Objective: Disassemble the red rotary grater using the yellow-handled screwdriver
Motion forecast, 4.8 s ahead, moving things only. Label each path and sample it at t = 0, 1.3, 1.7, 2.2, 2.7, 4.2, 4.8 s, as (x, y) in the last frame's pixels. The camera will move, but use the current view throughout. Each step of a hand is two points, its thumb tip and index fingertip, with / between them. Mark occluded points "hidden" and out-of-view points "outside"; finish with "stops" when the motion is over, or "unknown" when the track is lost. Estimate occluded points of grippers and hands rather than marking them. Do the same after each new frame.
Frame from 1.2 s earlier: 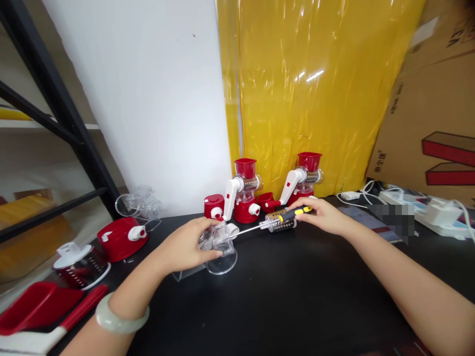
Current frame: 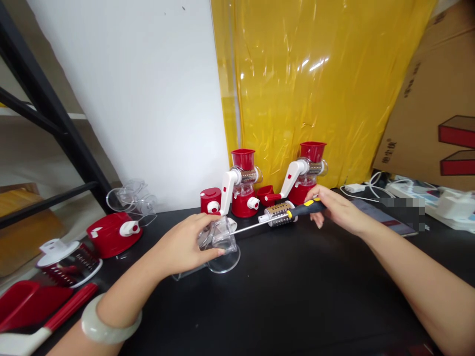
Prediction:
right hand: (316, 192)/(309, 200) (312, 193)/(306, 197) (314, 193)/(310, 190) (313, 194)/(310, 189) (315, 197)/(312, 189) (314, 191)/(308, 192) (312, 199)/(312, 188)

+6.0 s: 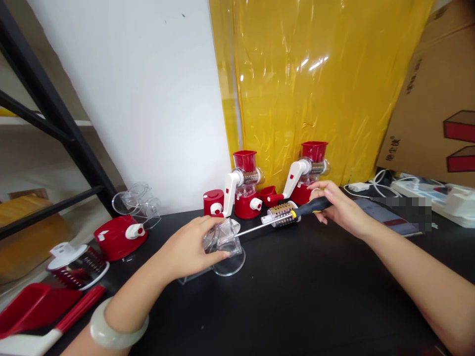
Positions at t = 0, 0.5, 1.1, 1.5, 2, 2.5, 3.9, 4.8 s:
right hand: (322, 189)/(312, 190) (321, 188)/(313, 194) (321, 188)/(316, 193) (321, 194)/(323, 183) (324, 197)/(328, 180) (327, 189)/(317, 187) (322, 193)/(322, 181) (316, 197)/(314, 200)

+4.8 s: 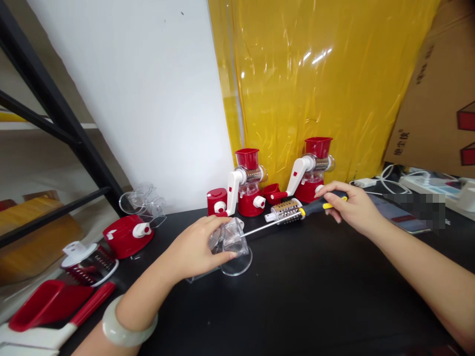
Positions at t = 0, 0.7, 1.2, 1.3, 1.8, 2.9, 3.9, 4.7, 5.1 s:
right hand: (320, 194)/(319, 196) (335, 185)/(324, 183) (340, 180)/(323, 185) (340, 186)/(331, 180) (335, 188)/(326, 181) (325, 187)/(318, 187) (326, 189)/(321, 187) (326, 187)/(319, 184) (324, 188)/(323, 182)

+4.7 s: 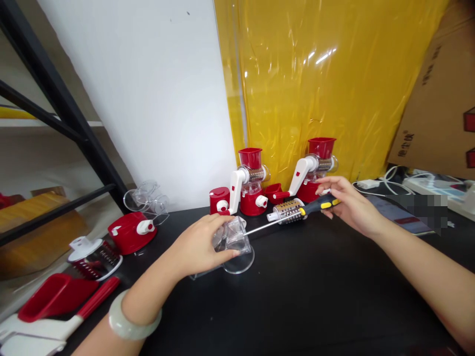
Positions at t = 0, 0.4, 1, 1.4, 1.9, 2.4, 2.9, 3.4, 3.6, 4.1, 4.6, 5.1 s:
right hand: (329, 187)/(321, 184) (327, 188)/(325, 182) (330, 190)/(327, 180) (326, 191)/(319, 183) (329, 195)/(324, 183) (331, 185)/(322, 190) (327, 194)/(326, 183) (333, 196)/(332, 176) (327, 190)/(322, 189) (330, 193)/(326, 182) (331, 194)/(330, 176) (334, 184)/(327, 180)

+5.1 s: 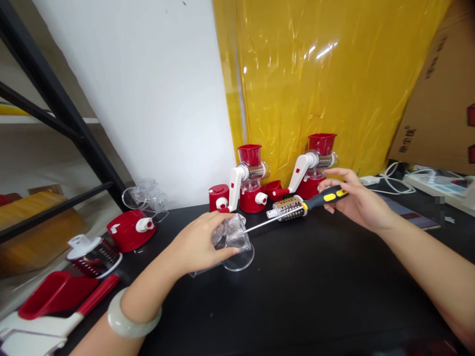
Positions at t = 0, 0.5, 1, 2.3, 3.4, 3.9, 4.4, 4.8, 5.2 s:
left hand: (237, 250)/(234, 218) (238, 251)/(234, 218) (238, 251)/(235, 217) (237, 250)/(234, 217) (237, 249)/(235, 217) (237, 250)/(234, 217) (236, 251)/(232, 210) (234, 252)/(230, 210) (235, 253)/(230, 206)
right hand: (335, 180)/(328, 176) (332, 181)/(323, 183) (329, 182)/(323, 183) (329, 184)/(327, 174) (336, 191)/(335, 171) (333, 198)/(330, 175) (331, 180)/(318, 188) (326, 194)/(321, 190) (331, 195)/(322, 182)

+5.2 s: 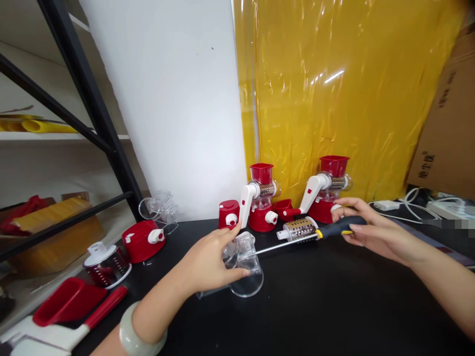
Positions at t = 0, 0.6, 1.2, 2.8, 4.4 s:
yellow and black screwdriver: (318, 234) (328, 233) (351, 226) (337, 223) (316, 223)
clear plastic grater housing: (240, 264) (241, 263) (247, 255) (247, 253) (246, 264)
left hand: (246, 274)/(242, 223) (245, 275)/(247, 236) (241, 277)/(241, 230) (247, 270)/(247, 232) (249, 280)/(248, 242)
right hand: (348, 220)/(338, 205) (345, 210)/(341, 215) (395, 208)/(391, 212) (373, 203)/(366, 210) (347, 215)/(341, 211)

